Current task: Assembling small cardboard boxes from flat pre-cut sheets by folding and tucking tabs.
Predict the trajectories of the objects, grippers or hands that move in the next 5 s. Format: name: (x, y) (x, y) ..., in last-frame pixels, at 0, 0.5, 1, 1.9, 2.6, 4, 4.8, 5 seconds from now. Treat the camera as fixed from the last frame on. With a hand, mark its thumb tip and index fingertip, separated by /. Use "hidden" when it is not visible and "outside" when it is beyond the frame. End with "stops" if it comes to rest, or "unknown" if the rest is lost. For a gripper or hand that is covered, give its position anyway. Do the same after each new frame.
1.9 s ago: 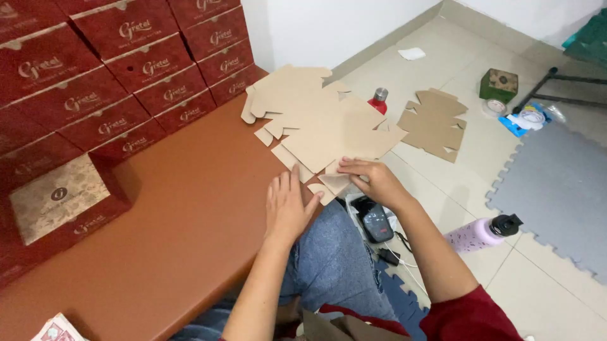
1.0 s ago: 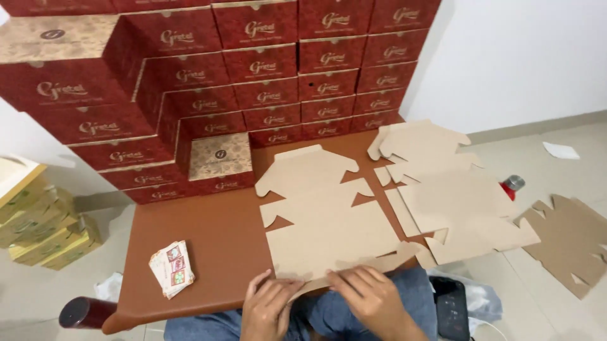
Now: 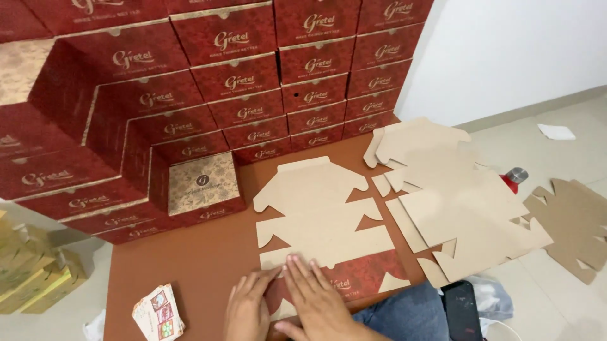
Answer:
red and tan cardboard box blank: (322, 232) (322, 237) (323, 256) (322, 264) (307, 268) (347, 278) (317, 282) (301, 289)
left hand: (261, 300)/(278, 269) (309, 331)/(283, 276) (265, 278)/(248, 256) (273, 298)/(263, 276) (309, 283)/(271, 258) (382, 314)/(368, 289) (287, 334)/(290, 313) (292, 332)/(280, 298)
right hand: (275, 324)/(285, 269) (361, 308)/(350, 263) (367, 260)/(393, 217) (327, 286)/(319, 250) (342, 298)/(356, 256) (397, 261)/(400, 255) (386, 259)/(388, 229) (336, 309)/(329, 267)

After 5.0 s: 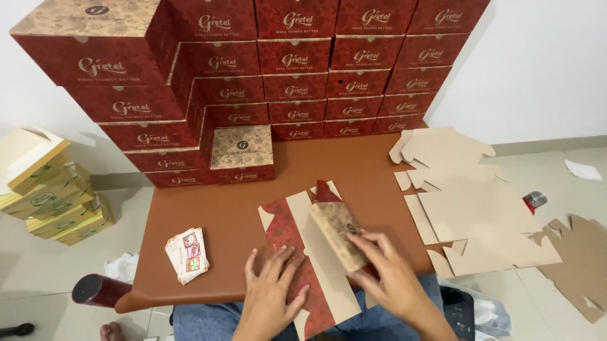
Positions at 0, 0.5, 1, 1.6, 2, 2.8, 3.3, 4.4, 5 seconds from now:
red and tan cardboard box blank: (321, 251) (321, 254) (318, 246) (334, 198) (339, 207) (340, 213) (340, 215) (330, 212) (331, 212)
left hand: (307, 287)/(301, 255) (309, 290)/(290, 248) (306, 282)/(297, 260) (339, 268)/(335, 230) (306, 259)/(310, 240) (339, 293)/(324, 270) (368, 266)/(348, 233) (374, 265)/(352, 234) (375, 265)/(353, 230)
right hand: (350, 273)/(349, 236) (326, 243)/(333, 209) (379, 249)/(369, 235) (360, 149)/(368, 130) (389, 256)/(382, 237) (385, 291)/(376, 271) (383, 267)/(392, 257) (368, 222)/(367, 209) (364, 203)/(386, 181)

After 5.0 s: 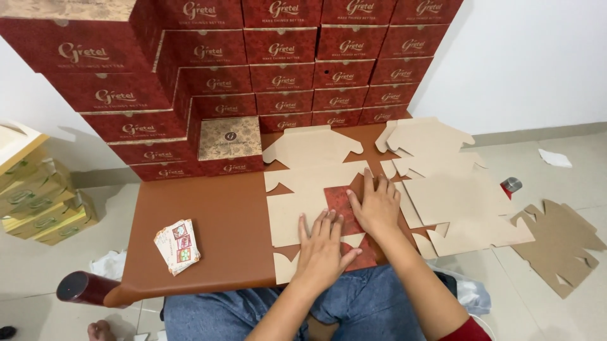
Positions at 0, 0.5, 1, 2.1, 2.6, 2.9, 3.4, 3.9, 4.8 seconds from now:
left hand: (360, 249)/(339, 217) (361, 250)/(338, 220) (362, 250)/(340, 218) (359, 247)/(341, 214) (359, 244)/(340, 213) (360, 246)/(340, 216) (338, 304)/(335, 290) (313, 297)/(297, 264) (323, 279)/(323, 254)
right hand: (349, 192)/(370, 170) (347, 192)/(338, 173) (340, 171)/(344, 160) (318, 140)/(326, 131) (322, 165)/(334, 152) (337, 197)/(345, 179) (343, 241)/(353, 209) (340, 245)/(351, 210) (346, 246)/(355, 213)

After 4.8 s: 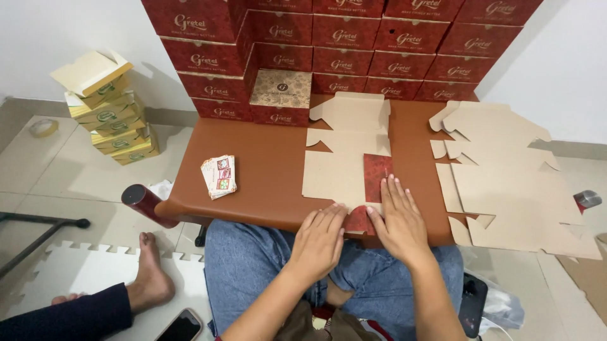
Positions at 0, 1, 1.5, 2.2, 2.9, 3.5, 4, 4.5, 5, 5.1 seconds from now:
red and tan cardboard box blank: (349, 163) (361, 162) (361, 165) (374, 170) (374, 171) (379, 171) (392, 172) (365, 190) (350, 179) (351, 179)
left hand: (342, 230)/(346, 207) (341, 211)/(342, 192) (350, 196)/(350, 182) (355, 184)/(347, 158) (356, 163)/(357, 144) (365, 139)/(358, 130) (363, 130)/(357, 116) (297, 196)/(294, 180) (363, 219)/(370, 191) (384, 222)/(392, 200)
right hand: (370, 209)/(387, 181) (366, 238)/(355, 216) (379, 244)/(364, 224) (378, 249)/(364, 227) (377, 249)/(363, 227) (379, 246)/(368, 224) (422, 249)/(407, 237) (457, 222)/(451, 209) (435, 214)/(448, 181) (438, 219)/(446, 187)

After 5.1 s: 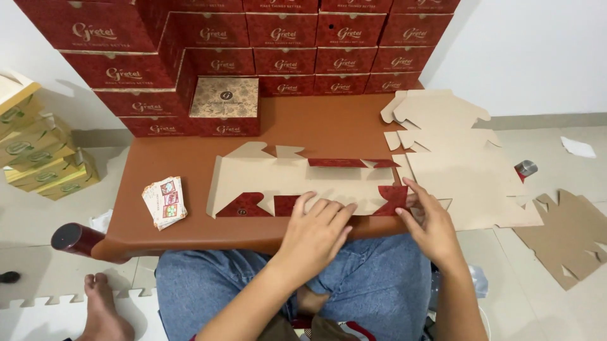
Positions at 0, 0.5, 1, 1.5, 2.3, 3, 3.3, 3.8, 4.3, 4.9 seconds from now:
red and tan cardboard box blank: (311, 185) (307, 183) (300, 183) (312, 195) (322, 179) (308, 179) (308, 177) (310, 176) (308, 173) (297, 174)
left hand: (347, 226)/(352, 203) (342, 208)/(347, 204) (339, 213)/(348, 209) (345, 242)/(351, 241) (301, 237)/(301, 207) (271, 249)/(271, 249) (284, 234)/(281, 230) (288, 226)/(289, 215) (281, 219)/(284, 203) (284, 221)/(287, 207)
right hand: (400, 214)/(405, 181) (400, 221)/(392, 212) (373, 220)/(364, 212) (416, 206)/(405, 190) (344, 250)/(342, 239) (330, 216)/(327, 212) (319, 218)/(321, 214) (314, 216)/(311, 215) (354, 198)/(355, 185) (311, 214)/(303, 206)

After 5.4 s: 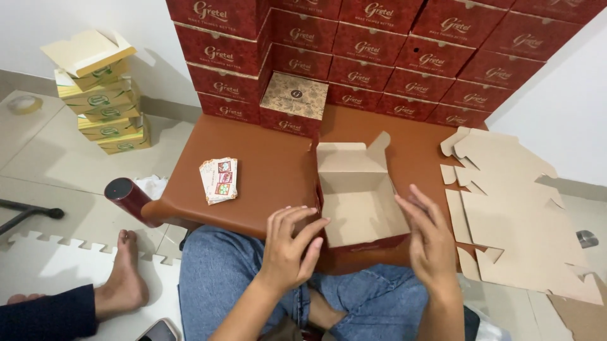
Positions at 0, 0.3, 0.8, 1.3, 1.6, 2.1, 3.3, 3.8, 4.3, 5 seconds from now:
red and tan cardboard box blank: (357, 199) (356, 194) (345, 190) (351, 190) (356, 192) (358, 194) (367, 189) (370, 190) (370, 186) (371, 183)
left hand: (321, 239)/(326, 220) (314, 227)/(333, 205) (298, 187)/(302, 183) (326, 212)/(335, 207) (335, 223)/(346, 222) (355, 268)/(355, 235) (330, 224)/(340, 209) (328, 222)/(340, 211) (328, 221)/(342, 210) (330, 200)/(322, 175)
right hand: (413, 221)/(397, 199) (354, 251)/(360, 229) (367, 243)/(364, 236) (365, 239)/(362, 232) (356, 240)/(356, 234) (410, 245)/(403, 222) (386, 238)/(396, 220) (406, 242)/(427, 213) (413, 107)/(413, 127) (429, 151)/(427, 141)

